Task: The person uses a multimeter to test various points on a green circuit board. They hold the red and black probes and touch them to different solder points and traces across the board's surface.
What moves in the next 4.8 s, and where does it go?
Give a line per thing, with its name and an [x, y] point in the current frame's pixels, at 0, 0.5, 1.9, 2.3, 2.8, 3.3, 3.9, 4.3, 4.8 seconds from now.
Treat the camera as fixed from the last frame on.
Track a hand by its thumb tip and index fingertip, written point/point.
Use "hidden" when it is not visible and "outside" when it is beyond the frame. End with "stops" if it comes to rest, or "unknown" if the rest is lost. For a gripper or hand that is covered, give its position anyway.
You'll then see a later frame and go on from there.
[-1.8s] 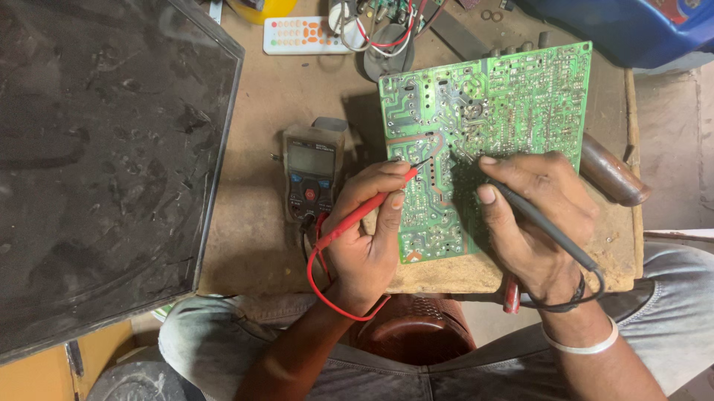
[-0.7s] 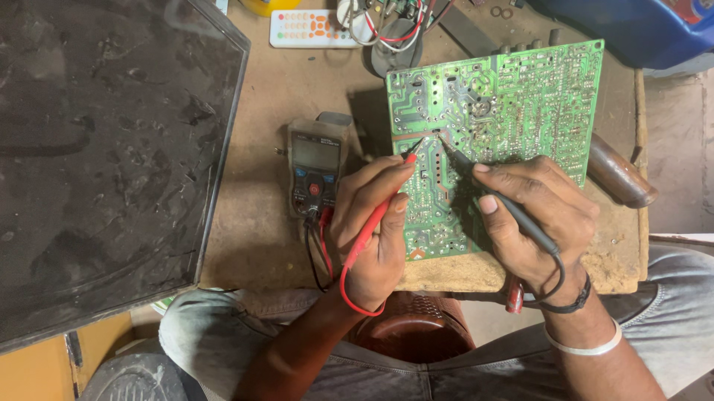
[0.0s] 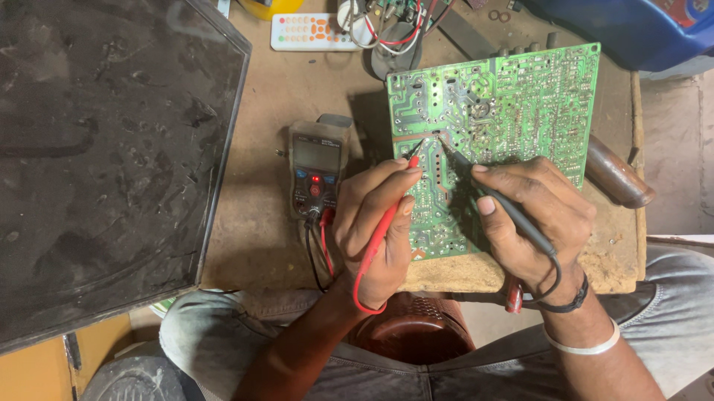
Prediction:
red multimeter probe: [386, 221] [388, 222] [384, 219] [386, 214] [387, 216] [385, 215] [389, 216] [401, 210] [414, 205]
black multimeter probe: [502, 202] [502, 190] [500, 191] [500, 191] [501, 192] [517, 205] [525, 200] [519, 199] [524, 205]
left hand: [411, 195]/[411, 169] [412, 195]/[413, 171] [408, 202]/[399, 164] [408, 195]/[406, 157] [409, 196]/[408, 161] [405, 197]/[402, 160] [410, 197]/[405, 161] [426, 197]/[420, 162] [429, 188]/[431, 151]
right hand: [478, 191]/[485, 170] [492, 189]/[494, 160] [488, 192]/[485, 161] [488, 192]/[487, 160] [489, 194]/[486, 160] [498, 193]/[500, 168] [511, 188]/[511, 168] [508, 192]/[506, 170] [514, 197]/[509, 176]

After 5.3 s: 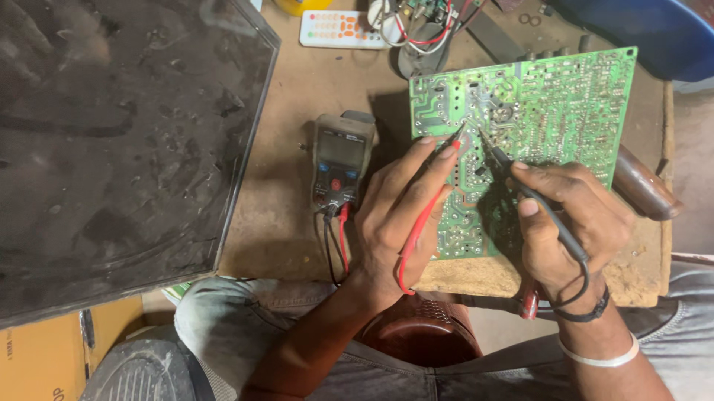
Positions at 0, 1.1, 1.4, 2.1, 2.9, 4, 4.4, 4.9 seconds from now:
red multimeter probe: [431, 204] [449, 218] [452, 210] [440, 174] [445, 167] [464, 181] [455, 175] [458, 165]
black multimeter probe: [535, 200] [522, 246] [480, 246] [435, 228] [438, 233] [449, 246] [441, 238] [443, 226]
metal file with wooden handle: [626, 174] [626, 174] [626, 174] [627, 174] [657, 114] [597, 104] [562, 86] [571, 98]
left hand: [444, 184]/[448, 150] [475, 212]/[475, 193] [467, 213]/[472, 184] [464, 202]/[466, 170] [453, 201]/[479, 173] [471, 211]/[490, 182] [459, 207]/[476, 177] [460, 197]/[479, 171]
right hand: [526, 190]/[527, 171] [490, 229]/[518, 226] [473, 231]/[479, 224] [628, 176]/[639, 147] [704, 192]/outside [644, 228]/[681, 158] [592, 226]/[632, 163] [582, 231]/[632, 163]

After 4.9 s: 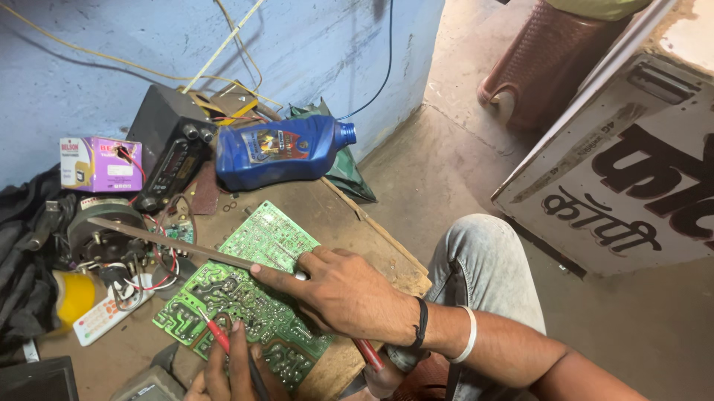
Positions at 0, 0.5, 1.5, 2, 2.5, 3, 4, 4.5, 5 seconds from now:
red multimeter probe: [221, 338] [223, 340] [225, 342] [239, 337] [231, 337] [231, 340] [223, 362] [226, 357] [228, 354]
black multimeter probe: [255, 376] [260, 381] [267, 391] [274, 380] [271, 383] [264, 371] [238, 378] [277, 283] [269, 281]
metal file with wooden handle: [218, 257] [266, 271] [276, 287] [229, 261] [261, 271] [290, 199] [310, 232] stops
left hand: [251, 345]/[236, 326] [253, 345]/[235, 325] [255, 368]/[242, 329] [267, 349]/[253, 327] [262, 347]/[248, 326] [253, 348]/[236, 324] [241, 347]/[195, 337] [248, 343]/[202, 329] [247, 343]/[201, 339]
right hand: [294, 304]/[253, 267] [340, 322]/[303, 281] [349, 325]/[309, 292] [302, 305]/[263, 269] [325, 304]/[284, 276] [344, 230]/[322, 210] [246, 361]/[228, 346] [246, 301]/[257, 285] [247, 286]/[247, 273]

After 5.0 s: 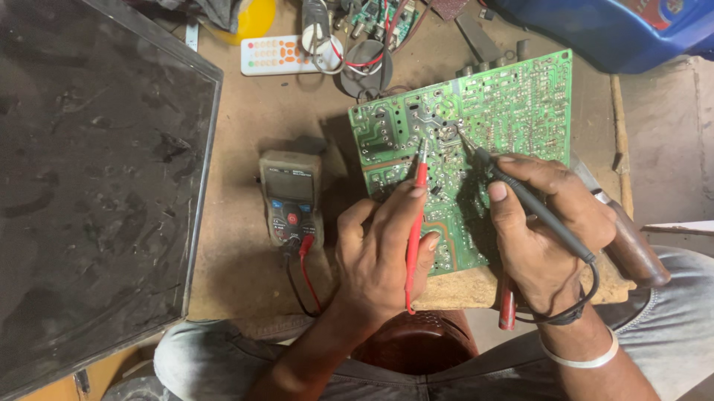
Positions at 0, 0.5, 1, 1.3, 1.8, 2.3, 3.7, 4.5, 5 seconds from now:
black multimeter probe: [530, 202] [524, 206] [522, 207] [524, 207] [524, 206] [536, 208] [557, 204] [521, 215] [561, 197]
right hand: [497, 180]/[510, 167] [488, 181]/[502, 168] [487, 182]/[499, 171] [490, 179]/[501, 168] [493, 181]/[506, 170] [498, 177]/[514, 170] [517, 189]/[524, 147] [486, 209]/[491, 143] [610, 257]/[579, 140]

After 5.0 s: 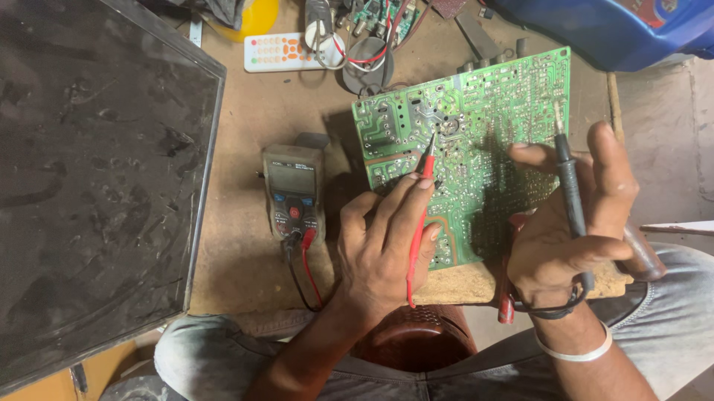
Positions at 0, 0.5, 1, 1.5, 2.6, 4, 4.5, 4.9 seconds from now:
red multimeter probe: [421, 223] [422, 222] [425, 223] [413, 234] [401, 240] [396, 243] [399, 243] [405, 240]
black multimeter probe: [570, 195] [531, 235] [515, 229] [515, 232] [516, 240] [503, 221] [491, 240] [460, 241]
left hand: [434, 219]/[424, 181] [435, 221]/[428, 182] [440, 223]/[430, 184] [419, 224]/[416, 210] [408, 223]/[410, 208] [410, 229]/[407, 206] [412, 228]/[410, 206] [415, 228]/[413, 200]
right hand: [619, 254]/[590, 138] [491, 189]/[495, 183] [473, 186]/[478, 179] [472, 188]/[479, 185] [479, 197]/[507, 189] [454, 197]/[472, 184] [437, 206]/[450, 192] [430, 212]/[433, 202]

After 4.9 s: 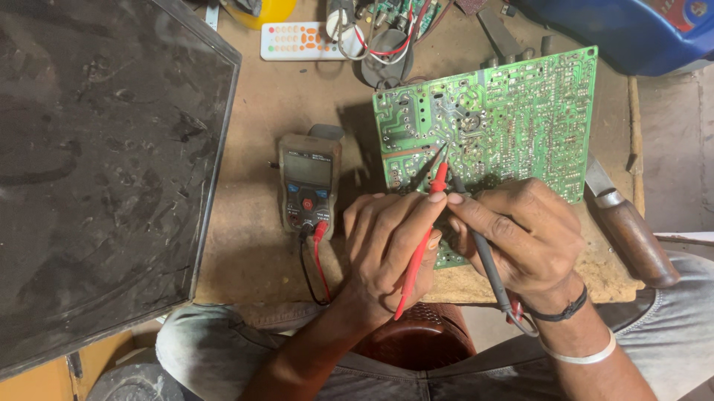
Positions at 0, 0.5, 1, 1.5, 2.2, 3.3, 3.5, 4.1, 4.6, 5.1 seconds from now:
red multimeter probe: [424, 236] [423, 237] [420, 236] [418, 236] [415, 237] [396, 251] [407, 250] [395, 248] stops
black multimeter probe: [480, 239] [474, 240] [475, 240] [520, 241] [516, 222] [577, 219] [575, 218] [571, 224] [551, 231] [551, 235]
left hand: [434, 224]/[435, 195] [432, 223]/[433, 193] [431, 224]/[431, 194] [429, 219]/[427, 191] [428, 224]/[428, 199] [425, 239]/[419, 222] [436, 236]/[428, 219] [422, 233]/[414, 216] [418, 232]/[411, 214] [421, 233]/[418, 225]
right hand: [449, 209]/[454, 198] [449, 215]/[450, 199] [449, 215]/[450, 199] [479, 202]/[488, 191] [475, 198]/[485, 173] [543, 203]/[527, 189] [538, 204]/[524, 190] [528, 209]/[516, 200] [503, 213]/[504, 209] [502, 215]/[502, 207]

